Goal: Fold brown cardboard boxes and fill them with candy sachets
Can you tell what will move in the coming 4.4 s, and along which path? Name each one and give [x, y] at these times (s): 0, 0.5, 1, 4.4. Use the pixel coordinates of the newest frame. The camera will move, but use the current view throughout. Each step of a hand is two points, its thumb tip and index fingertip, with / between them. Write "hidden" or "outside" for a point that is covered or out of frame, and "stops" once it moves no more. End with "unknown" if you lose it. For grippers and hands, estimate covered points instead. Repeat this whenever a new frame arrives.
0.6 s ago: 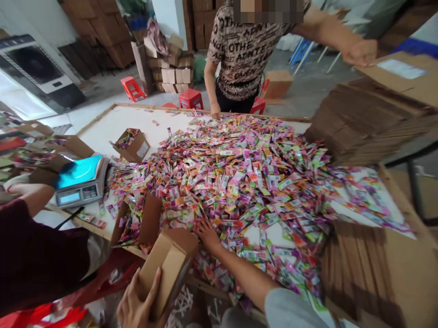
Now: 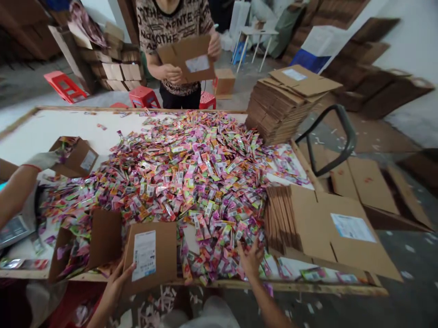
brown cardboard box with white label: [151, 255] [173, 243] [176, 242] hidden
handful of colorful candy sachets: hidden hidden [197, 212] [143, 178]
left hand: [133, 264]/[132, 258] [159, 255]/[159, 250] [163, 254]/[162, 250] unknown

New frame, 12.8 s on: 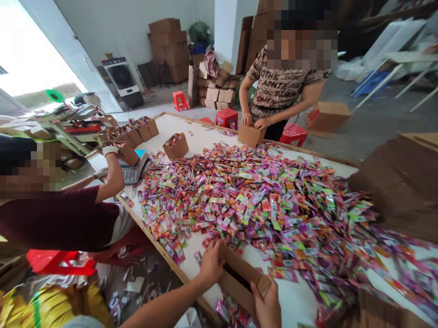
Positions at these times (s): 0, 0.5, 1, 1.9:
brown cardboard box with white label: [241, 281] [227, 271] [153, 251] [193, 238]
left hand: [221, 265]/[224, 242] [215, 297]/[226, 264] [133, 253]/[130, 247] [181, 234]/[180, 230]
right hand: [253, 280]/[263, 275] [260, 256]/[259, 250] [184, 229]/[185, 217] [230, 232]/[227, 233]

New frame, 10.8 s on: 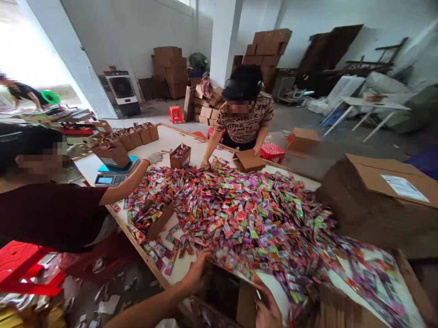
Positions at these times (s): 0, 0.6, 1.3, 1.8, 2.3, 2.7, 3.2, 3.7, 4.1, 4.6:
brown cardboard box with white label: [227, 294] [225, 289] [232, 290] [162, 274] [166, 270] [185, 256] [191, 255] [192, 254] [191, 255] [189, 250]
left hand: [208, 273]/[216, 256] [209, 283]/[214, 275] [217, 312]/[231, 279] [149, 277]/[140, 264] [152, 270]/[145, 261] [176, 252]/[175, 247] [180, 252]/[181, 247] [181, 255]/[181, 253] [181, 255]/[180, 252] [179, 252]/[179, 250]
right hand: [258, 296]/[258, 290] [255, 294]/[245, 286] [250, 268]/[252, 267] [231, 235]/[241, 232] [205, 256]/[202, 242] [243, 254]/[244, 255] [223, 258]/[220, 255] [214, 260]/[212, 251] [271, 272]/[284, 277] [213, 237]/[198, 239]

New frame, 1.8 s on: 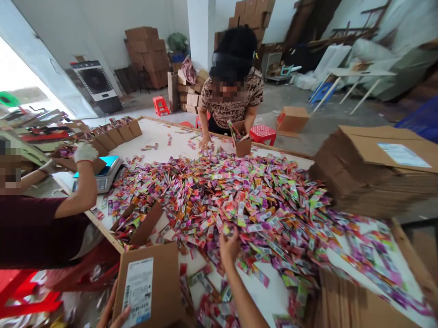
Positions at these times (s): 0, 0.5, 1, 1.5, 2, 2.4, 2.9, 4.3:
brown cardboard box with white label: [149, 287] [155, 280] [177, 259] [184, 255] [185, 255] [184, 255] [181, 250] [168, 252]
left hand: [129, 297]/[123, 279] [136, 285]/[130, 273] [166, 256]/[166, 251] [171, 255]/[173, 249] [172, 258]/[174, 255] [173, 258]/[173, 254] [170, 255]/[171, 252] [151, 259]/[159, 258]
right hand: [224, 229]/[235, 224] [198, 254]/[195, 240] [238, 247]/[239, 247] [216, 255]/[213, 252] [208, 258]/[205, 248] [269, 263]/[282, 265] [203, 236]/[188, 239] [225, 222]/[228, 214]

